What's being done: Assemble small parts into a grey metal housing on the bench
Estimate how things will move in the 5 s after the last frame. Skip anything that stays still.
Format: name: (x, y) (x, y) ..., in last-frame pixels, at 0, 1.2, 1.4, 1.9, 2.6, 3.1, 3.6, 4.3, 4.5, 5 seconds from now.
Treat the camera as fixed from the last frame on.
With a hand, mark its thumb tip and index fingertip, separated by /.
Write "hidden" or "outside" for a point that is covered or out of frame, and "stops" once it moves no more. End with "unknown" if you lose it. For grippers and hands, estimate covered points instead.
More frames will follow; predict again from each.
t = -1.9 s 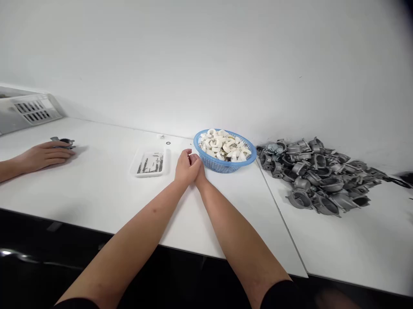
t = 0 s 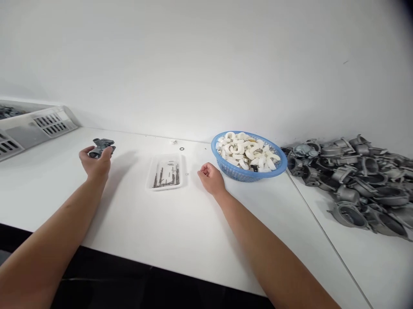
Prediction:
grey metal carburetor housing: (101, 148) (244, 215) (239, 209) (227, 207) (213, 204) (227, 210) (217, 203) stops
black plastic float: (254, 168) (254, 168) (254, 168) (254, 168) (254, 168) (254, 168) (254, 168) (250, 167) (249, 167) (246, 166)
left hand: (111, 147)/(94, 147) (191, 177)/(186, 193) (194, 174)/(187, 191) (200, 179)/(192, 198) (208, 202)/(195, 195) (198, 194)/(183, 202) (205, 199)/(193, 180) (208, 203)/(200, 194) stops

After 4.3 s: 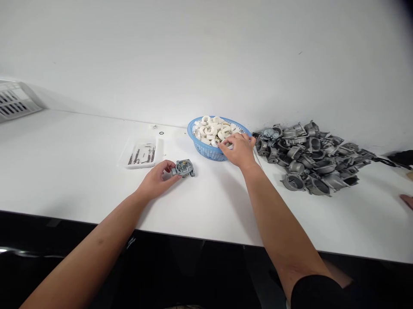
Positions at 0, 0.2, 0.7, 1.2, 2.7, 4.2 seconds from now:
black plastic float: (220, 145) (219, 145) (216, 144) (219, 137) (193, 160) (190, 170)
right hand: (222, 143)/(224, 147) (216, 144)/(222, 149) (206, 146)/(217, 150) (213, 135)/(216, 144) (191, 158)/(189, 149) (189, 178)/(186, 167)

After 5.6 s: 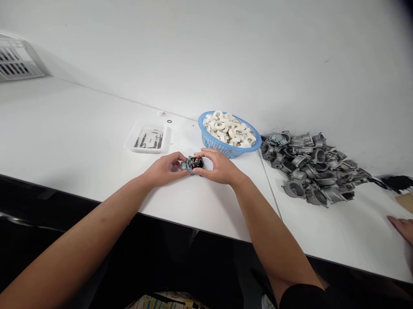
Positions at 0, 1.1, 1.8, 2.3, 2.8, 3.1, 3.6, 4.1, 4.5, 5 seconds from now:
left hand: (190, 172)/(187, 164) (189, 170)/(184, 164) (190, 171)/(185, 165) (190, 169)/(183, 164) (190, 170)/(184, 164) (191, 171)/(185, 164) (191, 171)/(186, 164) (190, 171)/(185, 161) (192, 175)/(191, 155) (194, 181)/(191, 156)
right hand: (195, 170)/(194, 160) (194, 160)/(193, 157) (197, 166)/(195, 155) (200, 157)/(196, 157) (198, 164)/(196, 162) (197, 167)/(201, 166) (197, 170)/(199, 151) (195, 169)/(197, 158) (194, 169)/(188, 157) (197, 164)/(191, 157)

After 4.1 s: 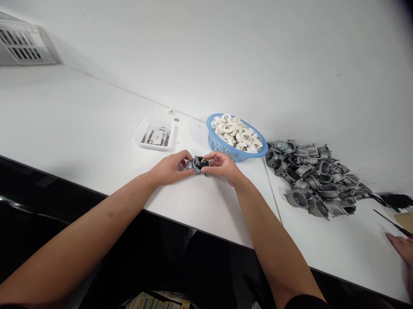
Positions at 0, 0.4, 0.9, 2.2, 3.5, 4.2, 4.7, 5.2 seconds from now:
grey metal carburetor housing: (199, 166) (193, 165) (194, 167) (195, 167) (198, 168) (192, 169) (188, 169) (195, 167)
left hand: (197, 172)/(192, 162) (199, 176)/(198, 156) (200, 182)/(197, 157) (197, 181)/(201, 160) (199, 179)/(198, 165) (203, 176)/(200, 166) (207, 172)/(207, 158) (204, 176)/(205, 165)
right hand: (203, 170)/(203, 159) (202, 170)/(196, 157) (205, 166)/(198, 157) (204, 164)/(201, 156) (236, 159)/(232, 147) (164, 132)/(156, 130) (171, 141)/(167, 134) (157, 120)/(163, 125)

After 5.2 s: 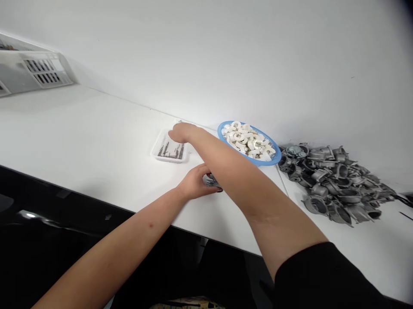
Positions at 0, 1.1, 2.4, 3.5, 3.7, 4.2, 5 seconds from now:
grey metal carburetor housing: (211, 179) (222, 178) (224, 184) stops
right hand: (170, 133)/(176, 137) (246, 176)/(249, 188) (236, 187)/(235, 189) (239, 186)/(238, 190) (236, 184)/(235, 186) (233, 184)/(233, 186) (234, 186)/(231, 186)

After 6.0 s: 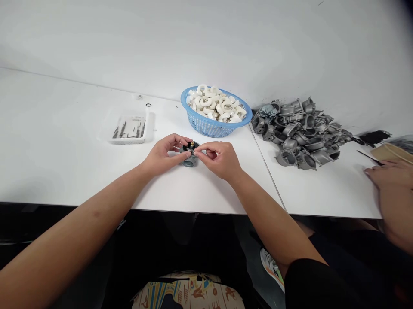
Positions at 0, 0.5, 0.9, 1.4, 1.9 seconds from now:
grey metal carburetor housing: (189, 155) (190, 155) (190, 157) (190, 157) (198, 152)
black plastic float: (191, 147) (191, 148) (191, 152) (191, 151) (200, 146)
left hand: (191, 155)/(186, 148) (191, 156)/(191, 141) (191, 159)/(194, 143) (190, 157)/(193, 145) (190, 156)/(188, 135)
right hand: (197, 153)/(196, 154) (188, 170)/(191, 143) (187, 174)/(191, 149) (185, 173)/(191, 151) (193, 167)/(201, 146)

